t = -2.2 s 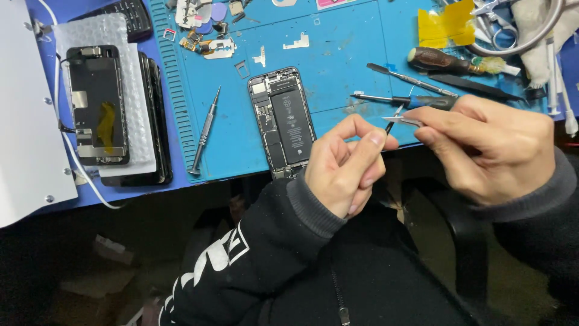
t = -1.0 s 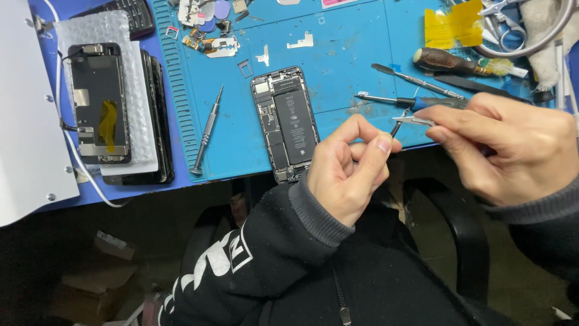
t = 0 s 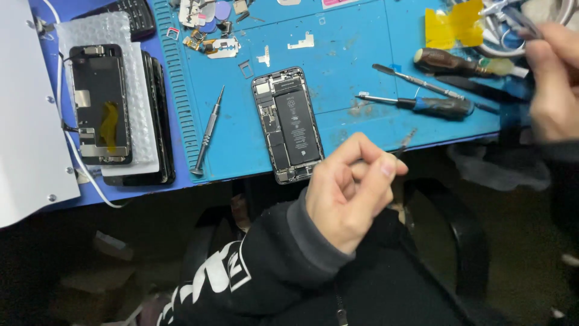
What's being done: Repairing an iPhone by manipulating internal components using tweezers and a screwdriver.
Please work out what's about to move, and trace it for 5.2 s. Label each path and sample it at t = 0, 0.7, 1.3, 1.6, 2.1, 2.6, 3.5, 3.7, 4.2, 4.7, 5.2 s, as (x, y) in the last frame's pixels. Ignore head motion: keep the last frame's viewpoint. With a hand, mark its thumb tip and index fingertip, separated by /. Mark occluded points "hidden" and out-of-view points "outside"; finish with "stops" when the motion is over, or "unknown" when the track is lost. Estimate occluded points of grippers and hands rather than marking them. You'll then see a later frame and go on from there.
silver scalpel: (525, 25) (517, 41) (498, 38) (476, 59) stops
straight black tweezers: (398, 154) (393, 140) (388, 117) (409, 127) (427, 158) (419, 159) (456, 165) (444, 158) (434, 145) (448, 131) (413, 140)
small adhesive scrap: (411, 135) (402, 124) (398, 97) (421, 105) (415, 108) (401, 118) (348, 162) hidden hidden hidden hidden
left hand: (389, 163)/(391, 177) (381, 153)/(388, 165) (378, 128)/(391, 137) (398, 139)/(397, 145) (395, 136)/(393, 122) (390, 124)/(394, 119) (339, 164)/(337, 166) (316, 226)/(308, 235) (179, 209)/(180, 213) (158, 220)/(154, 223) (238, 225)/(240, 216)
right hand: (527, 84)/(509, 75) (532, 59)/(512, 52) (512, 51)/(509, 32) (432, 126)/(425, 111) (426, 135)/(415, 128) (412, 156)/(395, 148) (455, 140)/(425, 140) (441, 141)/(419, 139) (428, 126)/(412, 125) (437, 123)/(434, 93) (413, 133)/(394, 112)

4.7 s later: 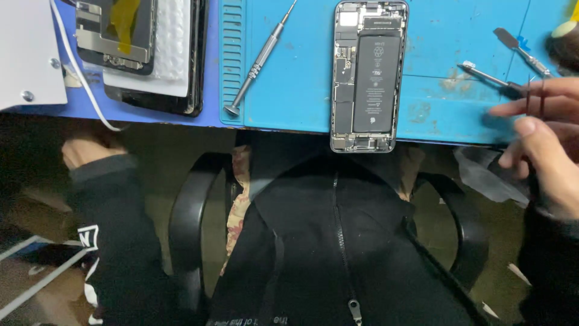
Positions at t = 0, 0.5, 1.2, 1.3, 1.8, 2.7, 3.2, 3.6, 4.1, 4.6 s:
straight black tweezers: (535, 131) (498, 132) (533, 108) (536, 111) (506, 105) (506, 105) (506, 105) (505, 103) (494, 104) (494, 104)
left hand: (148, 148)/(142, 150) (250, 178)/(255, 168) (366, 171)/(367, 103) (369, 172)/(372, 100) (365, 168)/(372, 96) (369, 162)/(375, 97) (372, 165)/(373, 90) (370, 141)/(372, 62) (328, 129)/(337, 112) (290, 96)/(303, 92)
right hand: (527, 118)/(537, 81) (501, 123)/(490, 91) (537, 118)/(540, 95) (522, 121)/(523, 96) outside outside (525, 127)/(528, 106) (528, 117)/(535, 101) (564, 114)/(567, 105) unknown

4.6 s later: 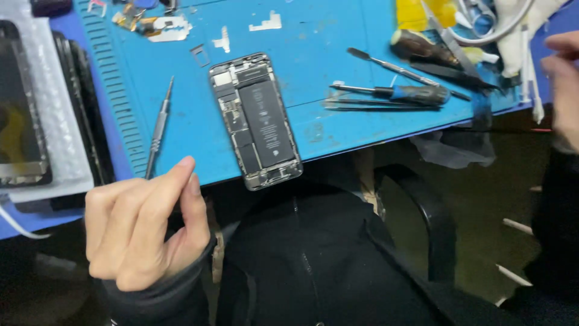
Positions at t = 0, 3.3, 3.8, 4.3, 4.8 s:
curved black tweezers: (455, 77) (395, 119) (352, 140) (364, 149) (352, 153)
left hand: (181, 169)/(185, 165) (288, 210)/(263, 186) (251, 182)/(256, 167) (271, 199)/(258, 169) (271, 193)/(260, 167)

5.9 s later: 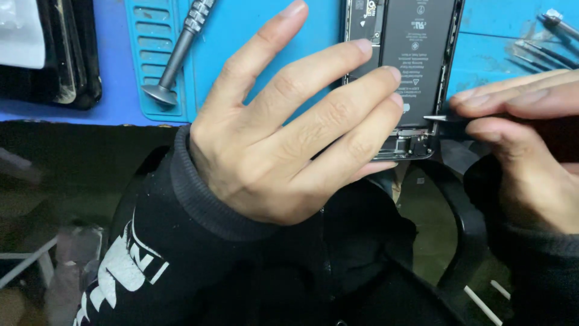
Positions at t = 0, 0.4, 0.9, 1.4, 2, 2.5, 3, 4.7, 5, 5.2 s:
curved black tweezers: (502, 124) (489, 135) (517, 137) (501, 137) (467, 145) (498, 143) (551, 121) (518, 66) stops
metal pry spatula: outside outside outside outside outside outside outside hidden (519, 104) (530, 88)
left hand: (363, 164)/(375, 103) (356, 163)/(367, 121) (328, 160)/(362, 154) (330, 165)/(365, 152) (301, 179)/(334, 181) (307, 172)/(342, 173) (388, 188)/(407, 157) (393, 175)/(400, 104) (389, 180)/(404, 112) (374, 184)/(402, 118)
right hand: (491, 119)/(500, 121) (482, 132)/(506, 129) (521, 134)/(515, 148) (496, 143)/(496, 118) (499, 139)/(478, 149) (512, 151)/(506, 138) (534, 140)/(551, 97) unknown

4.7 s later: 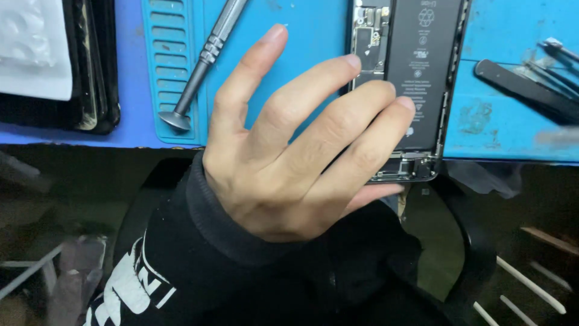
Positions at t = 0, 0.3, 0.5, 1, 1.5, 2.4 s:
metal pry spatula: hidden (514, 110) (524, 93) (515, 91) (513, 99) (508, 100)
left hand: (387, 183)/(392, 109) (383, 189)/(397, 118) (368, 192)/(395, 124) (371, 185)/(389, 121) (373, 186)/(390, 120) (371, 178)/(389, 121)

